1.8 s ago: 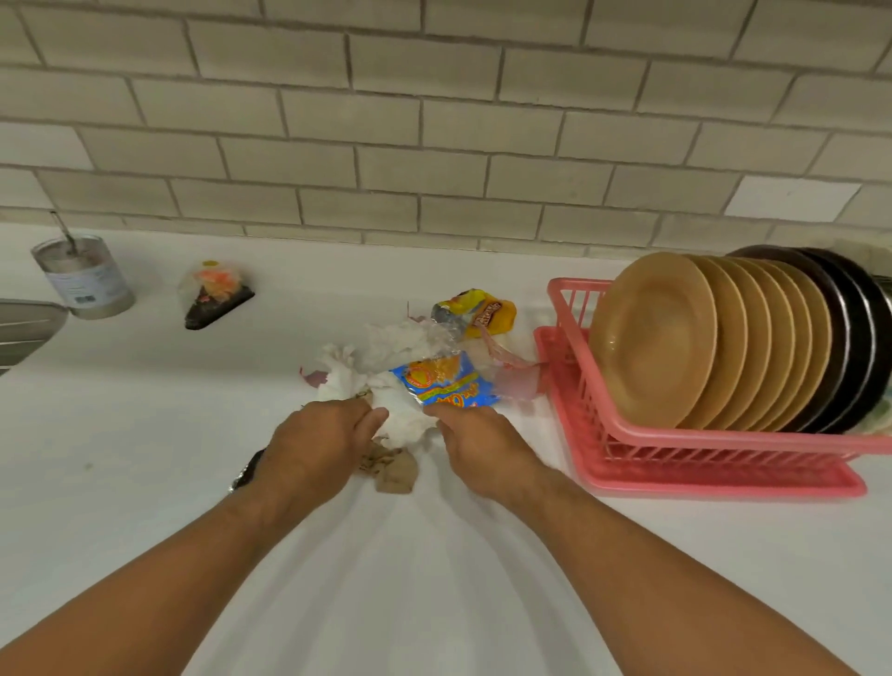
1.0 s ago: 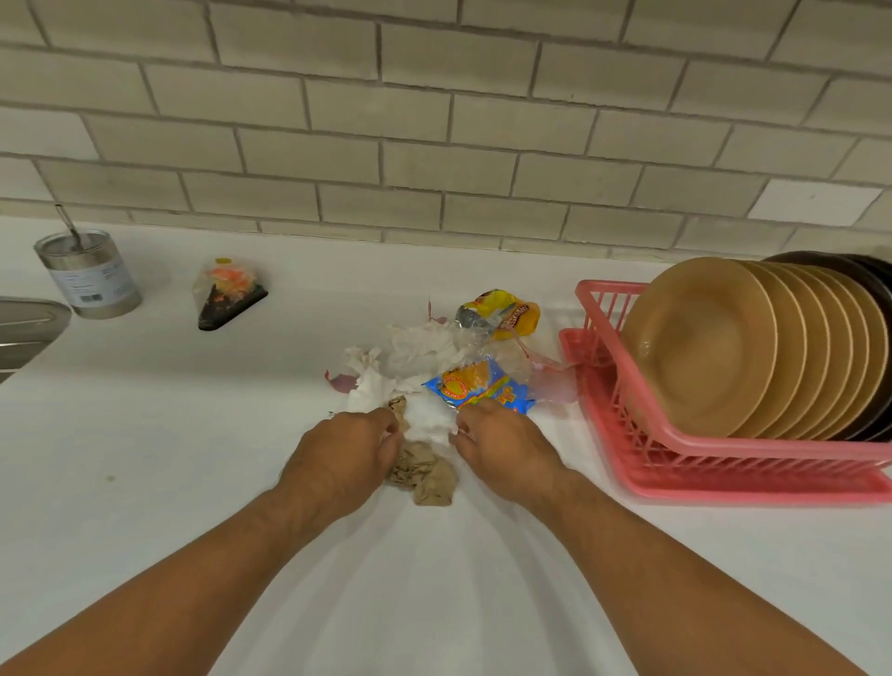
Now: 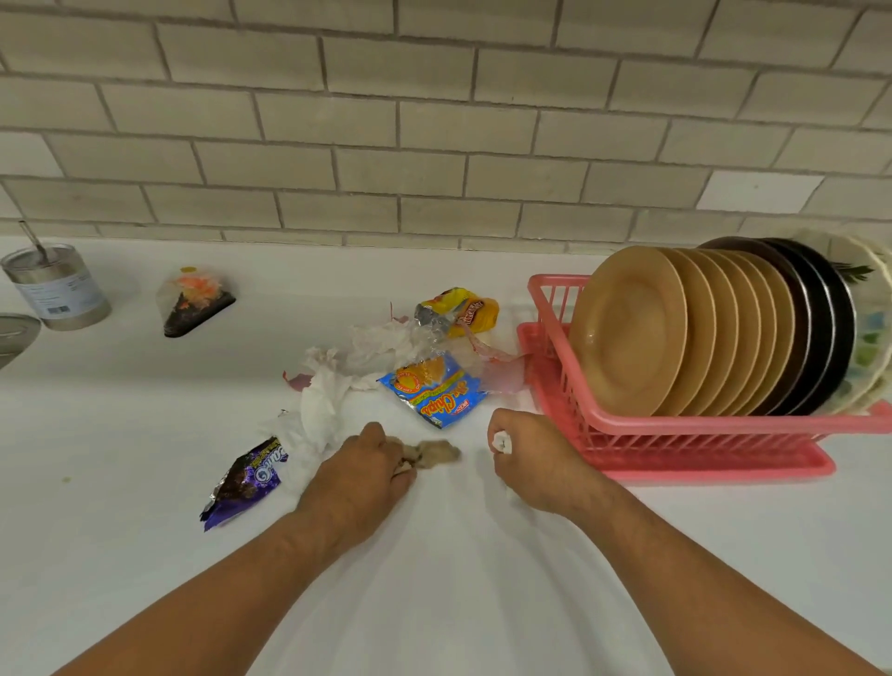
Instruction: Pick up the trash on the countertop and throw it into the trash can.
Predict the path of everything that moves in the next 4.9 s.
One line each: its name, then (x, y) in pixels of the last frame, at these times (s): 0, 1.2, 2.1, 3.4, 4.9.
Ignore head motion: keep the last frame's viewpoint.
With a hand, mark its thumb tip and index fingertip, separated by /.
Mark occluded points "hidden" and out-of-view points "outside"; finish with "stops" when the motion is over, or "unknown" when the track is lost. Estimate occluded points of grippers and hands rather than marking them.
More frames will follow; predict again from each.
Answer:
crumpled brown napkin: (422, 453) (471, 566) hidden hidden hidden
flat crumpled white tissue: (502, 442) (625, 574) outside outside hidden
left hand: (410, 464)/(397, 454) (492, 540)/(487, 574) outside outside outside
right hand: (509, 453)/(495, 454) (604, 527)/(584, 526) outside outside outside/(800, 661)

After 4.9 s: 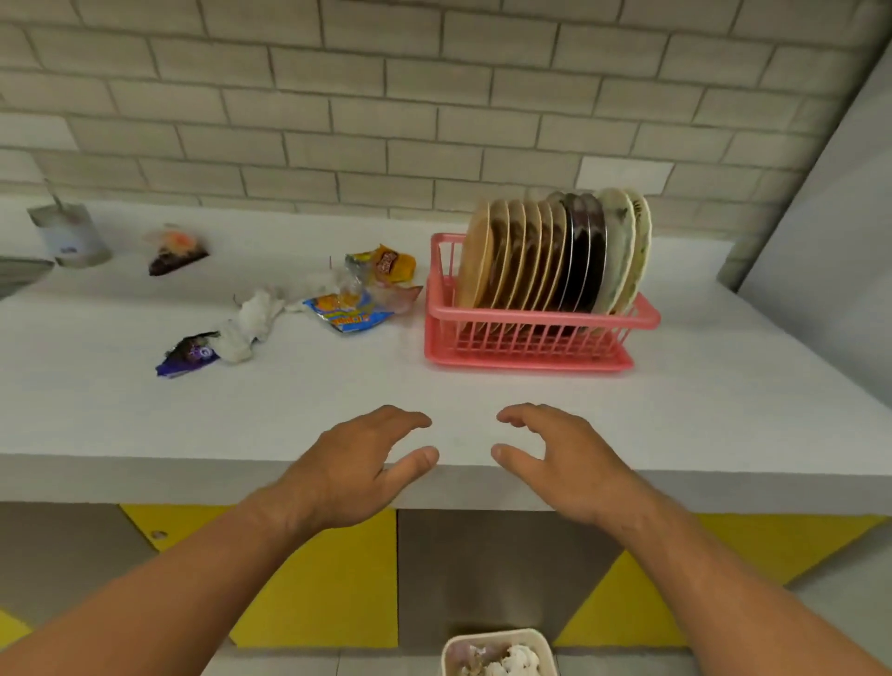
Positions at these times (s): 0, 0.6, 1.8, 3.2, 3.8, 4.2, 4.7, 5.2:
large crumpled white tissue: (256, 314) (256, 314) (261, 308) (249, 261) (261, 283) (255, 277) (242, 281) (227, 277)
blue snack wrapper: (347, 311) (347, 311) (347, 311) (347, 311) (360, 311) (354, 320) (349, 332) (334, 324)
left hand: (437, 448)/(435, 415) (340, 360)/(344, 341) (248, 315)/(247, 316) (261, 250)/(248, 264) (255, 280)/(265, 266) (253, 270)/(266, 280) (252, 269)/(256, 285) (229, 285)/(237, 281)
right hand: (495, 443)/(494, 413) (396, 366)/(400, 346) (299, 331)/(310, 318) (274, 340)/(289, 336) (345, 331)/(349, 327) (329, 333)/(351, 318) (340, 332)/(343, 323) (327, 321)/(342, 335)

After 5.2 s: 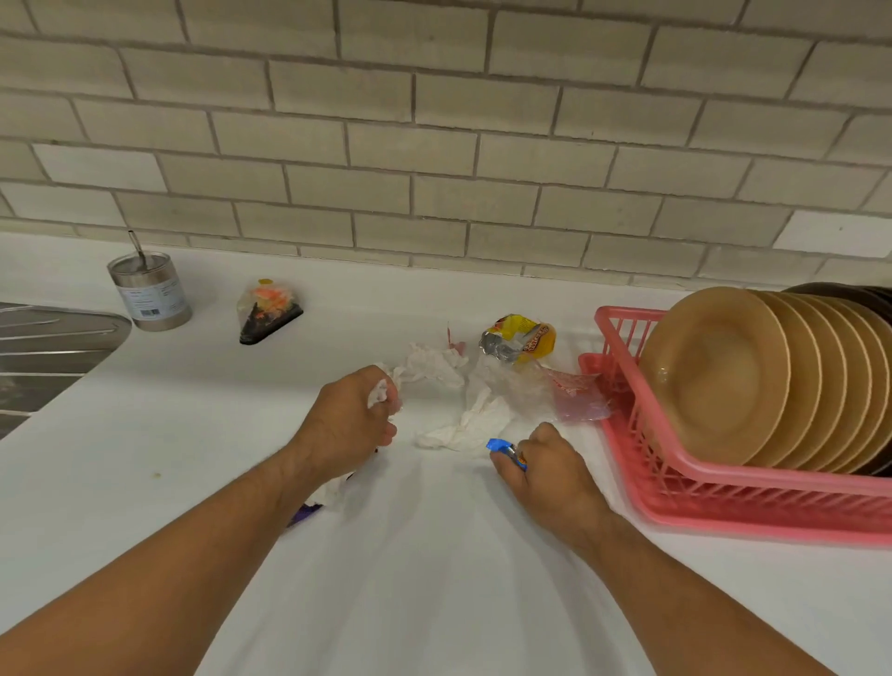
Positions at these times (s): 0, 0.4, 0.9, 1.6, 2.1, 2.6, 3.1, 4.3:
large crumpled white tissue: (378, 394) (343, 431) hidden hidden hidden hidden hidden hidden
translucent white tissue wad: (329, 493) (321, 485) (343, 430) (389, 415) (530, 490) (664, 582) outside hidden
blue snack wrapper: (505, 450) (474, 457) (488, 450) (506, 441) (594, 509) (732, 579) outside outside
long white tissue: (467, 425) (467, 425) (464, 412) (482, 406) (480, 420) stops
left hand: (380, 405)/(397, 406) (376, 442)/(346, 440) (347, 427)/(336, 443) (414, 428)/(404, 414) (478, 468)/(508, 487) (579, 533)/(597, 540) (618, 598)/(631, 612) outside
right hand: (499, 450)/(528, 478) (449, 455)/(483, 479) (449, 443)/(453, 440) (488, 434)/(493, 430) (577, 490)/(566, 492) (663, 613)/(670, 562) outside/(770, 673) outside

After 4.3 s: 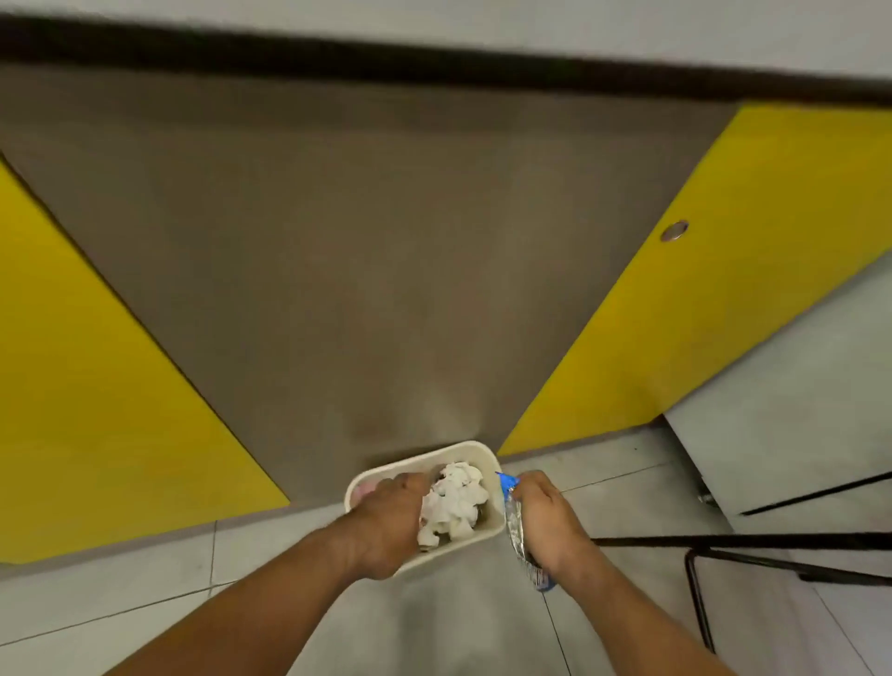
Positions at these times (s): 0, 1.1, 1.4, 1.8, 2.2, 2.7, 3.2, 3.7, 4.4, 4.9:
blue snack wrapper: (520, 527) (428, 506) (429, 524) (425, 511) (425, 511) (425, 511) hidden hidden hidden hidden
left hand: (410, 530)/(426, 483) (397, 494)/(394, 502) (389, 492)/(387, 503) (377, 453)/(373, 463) outside/(216, 84) unknown
right hand: (528, 486)/(512, 500) (424, 515)/(435, 506) (430, 514)/(424, 513) (435, 473)/(436, 450) (376, 126)/(404, 148) unknown

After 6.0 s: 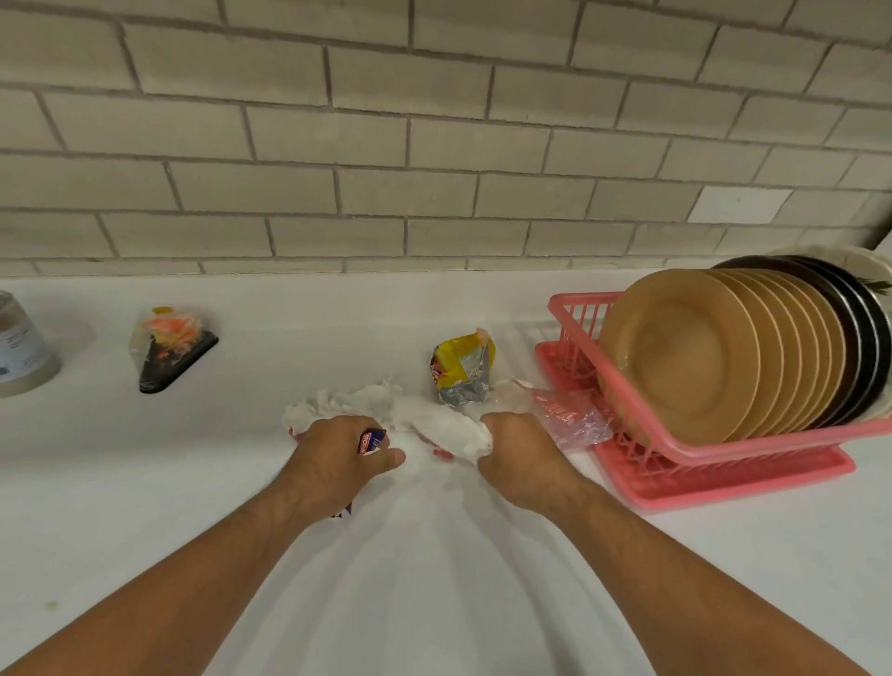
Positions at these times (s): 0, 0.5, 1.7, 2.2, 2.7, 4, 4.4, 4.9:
purple cookie wrapper: (365, 453) (337, 449) (427, 494) (431, 483) (435, 471) outside outside outside
long white tissue: (449, 428) (442, 460) (551, 474) (573, 447) (561, 439) outside outside outside
yellow snack wrapper: (463, 365) (463, 365) (463, 365) (434, 354) (438, 358) (438, 358) (438, 358) hidden
clear and pink plastic bag: (551, 413) (551, 413) (551, 413) (518, 405) (503, 419) (503, 419) (503, 419) hidden
left hand: (403, 448)/(384, 457) (355, 434)/(356, 441) (452, 438)/(455, 442) (492, 389)/(485, 373) (454, 377)/(459, 389) outside/(740, 616) outside outside
right hand: (481, 454)/(475, 446) (463, 449)/(466, 457) (558, 482)/(556, 493) (541, 448)/(578, 480) (551, 441)/(576, 456) outside outside outside

